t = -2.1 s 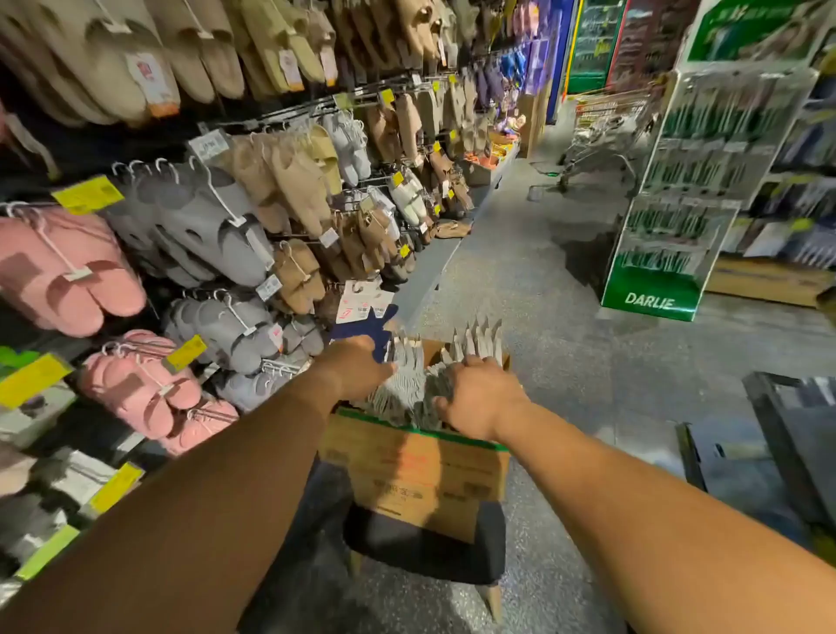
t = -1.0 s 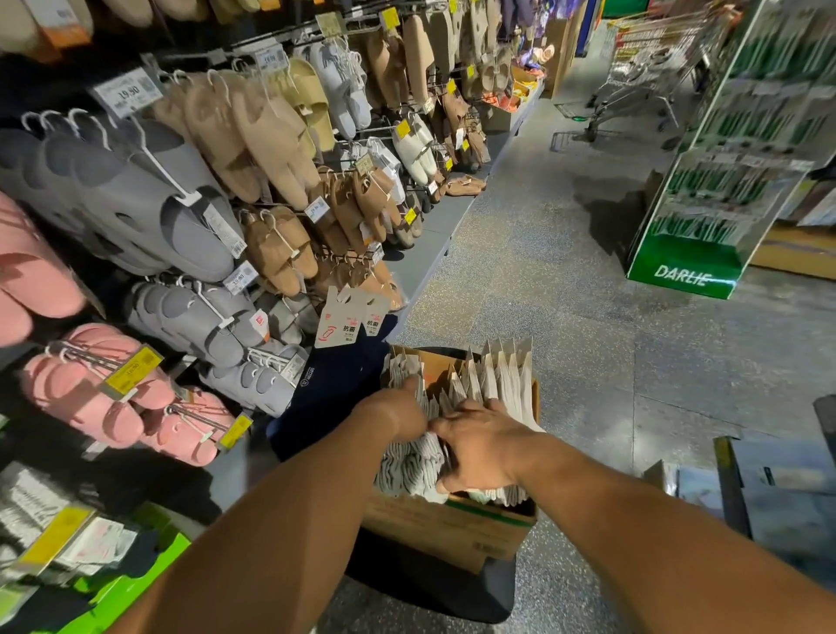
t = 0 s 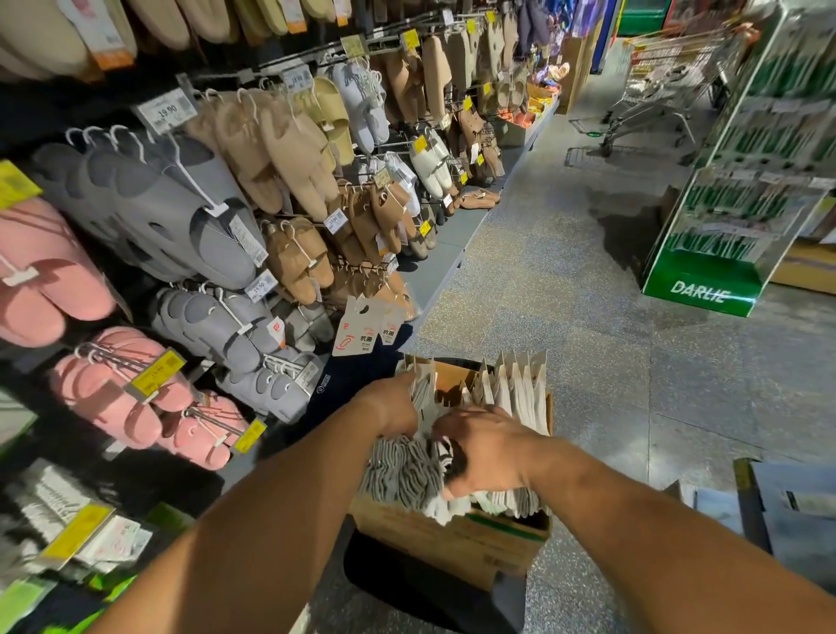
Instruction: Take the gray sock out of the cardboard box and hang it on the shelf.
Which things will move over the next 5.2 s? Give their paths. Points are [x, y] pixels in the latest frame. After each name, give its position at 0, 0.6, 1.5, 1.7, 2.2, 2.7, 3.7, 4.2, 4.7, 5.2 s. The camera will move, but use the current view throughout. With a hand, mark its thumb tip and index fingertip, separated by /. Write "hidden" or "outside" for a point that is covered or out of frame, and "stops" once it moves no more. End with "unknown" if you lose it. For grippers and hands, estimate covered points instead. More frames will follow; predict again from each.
bunch of gray socks: [406, 451] [386, 423] [373, 330] [341, 316] outside hidden hidden hidden hidden hidden
left hand: [401, 430]/[417, 369] [397, 394]/[402, 337] [376, 300]/[345, 231] [345, 334]/[347, 304] outside unknown
right hand: [443, 494]/[429, 439] [468, 439]/[438, 437] [358, 260]/[372, 295] [307, 286]/[337, 278] outside unknown

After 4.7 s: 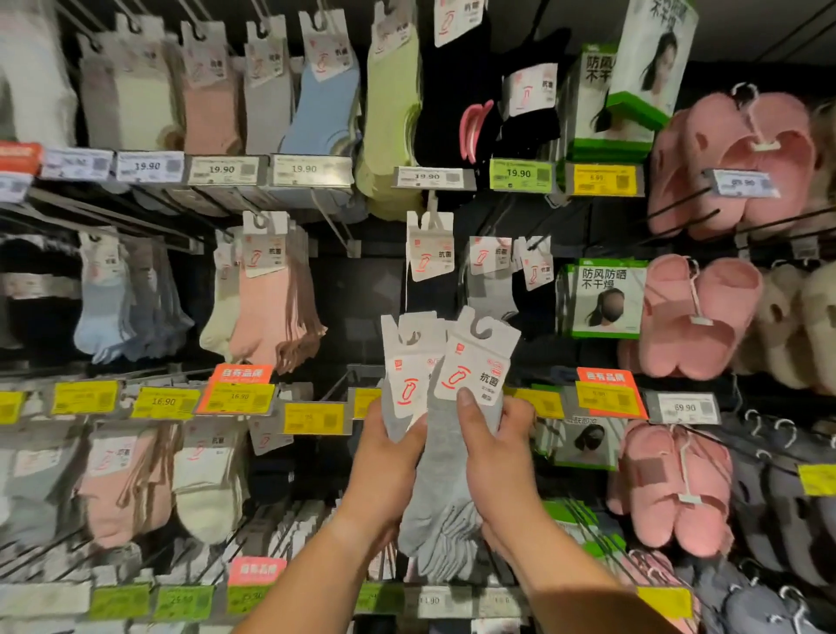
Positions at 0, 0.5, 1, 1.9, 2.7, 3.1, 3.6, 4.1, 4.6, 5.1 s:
bunch of gray socks: [441, 444] [259, 390] [218, 365] [236, 352] [240, 336] [237, 341] [252, 338] [238, 339] [240, 327] [289, 284]
left hand: [437, 410]/[432, 382] [268, 354]/[262, 333] [233, 317]/[245, 316] [251, 315]/[253, 306] [240, 306]/[239, 298] [229, 304]/[224, 296] [233, 288]/[236, 291] [214, 294]/[225, 303] [223, 290]/[229, 296] [279, 234]/[288, 247]
right hand: [458, 394]/[480, 395] [348, 322]/[342, 324] [313, 233]/[301, 235] [276, 266]/[290, 292] [317, 244]/[318, 245] [334, 245]/[342, 249] [271, 290]/[275, 302] [315, 227]/[312, 240] [330, 254]/[357, 267] [319, 228]/[325, 244]

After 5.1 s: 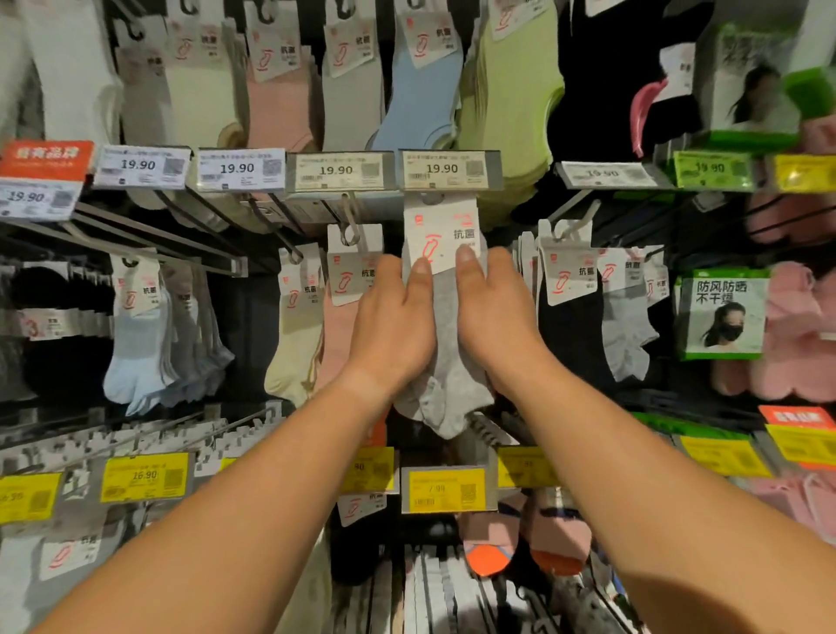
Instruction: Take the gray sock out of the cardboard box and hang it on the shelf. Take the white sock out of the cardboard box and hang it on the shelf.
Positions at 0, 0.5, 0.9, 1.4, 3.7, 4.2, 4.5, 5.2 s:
bunch of gray socks: [444, 320] [437, 328] [434, 317] [438, 304] stops
left hand: [418, 253]/[419, 269] [418, 269]/[411, 286] [416, 396]/[412, 377] [788, 527]/[743, 503] unknown
right hand: [469, 243]/[464, 265] [452, 264]/[457, 279] [442, 354]/[469, 356] outside unknown

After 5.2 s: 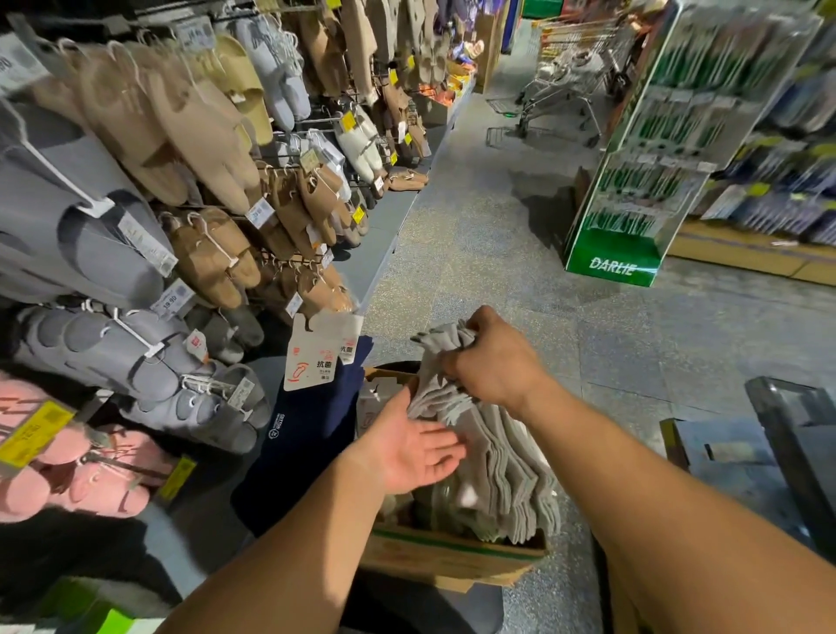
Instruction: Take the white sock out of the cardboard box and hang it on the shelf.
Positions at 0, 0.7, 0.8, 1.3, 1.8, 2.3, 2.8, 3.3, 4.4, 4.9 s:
bunch of gray and pale socks: [441, 373] [399, 324] [404, 326] [328, 329] hidden hidden hidden hidden hidden hidden
left hand: [417, 381]/[451, 425] [399, 285]/[388, 288] [409, 291]/[386, 278] [333, 282]/[316, 238] unknown
right hand: [431, 357]/[462, 329] [421, 355]/[454, 327] [427, 328]/[457, 293] [319, 275]/[347, 270] unknown

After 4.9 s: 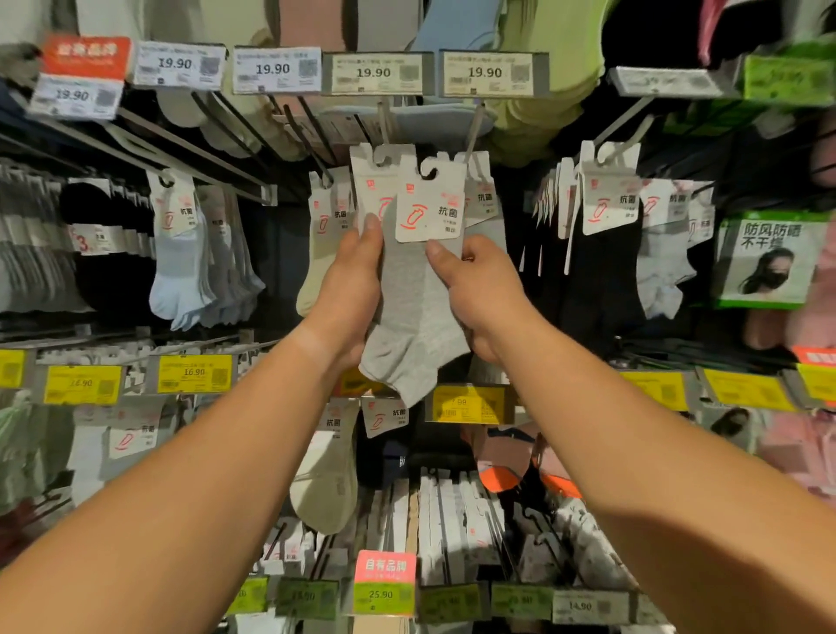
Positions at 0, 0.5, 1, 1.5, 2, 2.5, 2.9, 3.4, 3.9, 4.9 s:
bunch of gray and pale socks: [411, 281] [394, 269] [387, 276] [395, 271] [473, 245] [473, 247] [468, 252] [465, 240] stops
left hand: [382, 219]/[393, 219] [370, 237]/[374, 218] [365, 235]/[368, 228] [372, 233]/[378, 225] [452, 187]/[453, 206] [456, 181]/[451, 209] [468, 299]/[459, 287] [509, 307]/[486, 296] outside unknown
right hand: [426, 241]/[432, 249] [495, 185]/[489, 194] [506, 177]/[509, 199] [482, 216]/[492, 230] [509, 188]/[500, 210] [501, 178]/[495, 201] [482, 260]/[502, 267] [521, 314]/[556, 313] unknown

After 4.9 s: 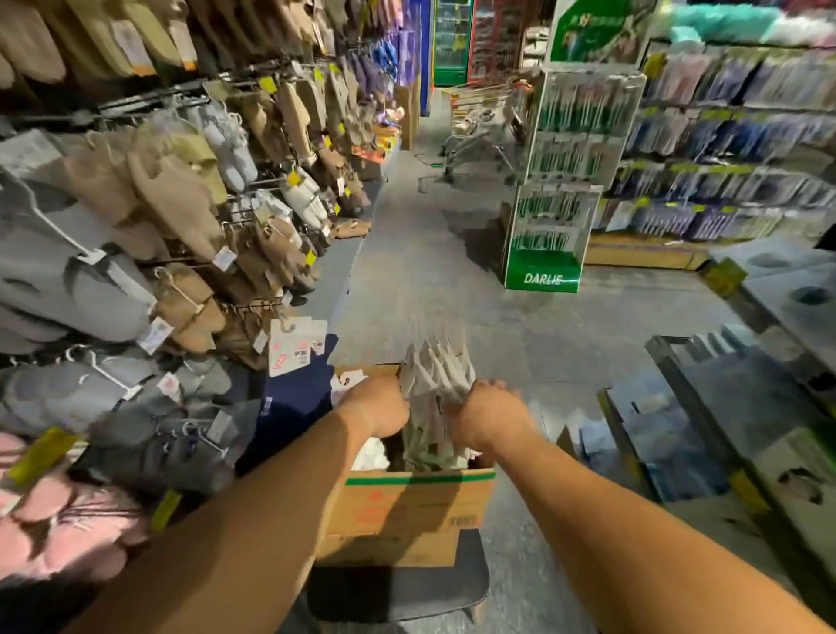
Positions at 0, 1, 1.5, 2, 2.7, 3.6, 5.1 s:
bunch of white socks: [438, 386] [449, 361] [379, 278] outside hidden hidden hidden
left hand: [399, 403]/[394, 418] [416, 363]/[418, 372] [375, 288]/[358, 287] outside unknown
right hand: [446, 410]/[475, 398] [433, 360]/[457, 349] [381, 303]/[372, 287] outside unknown

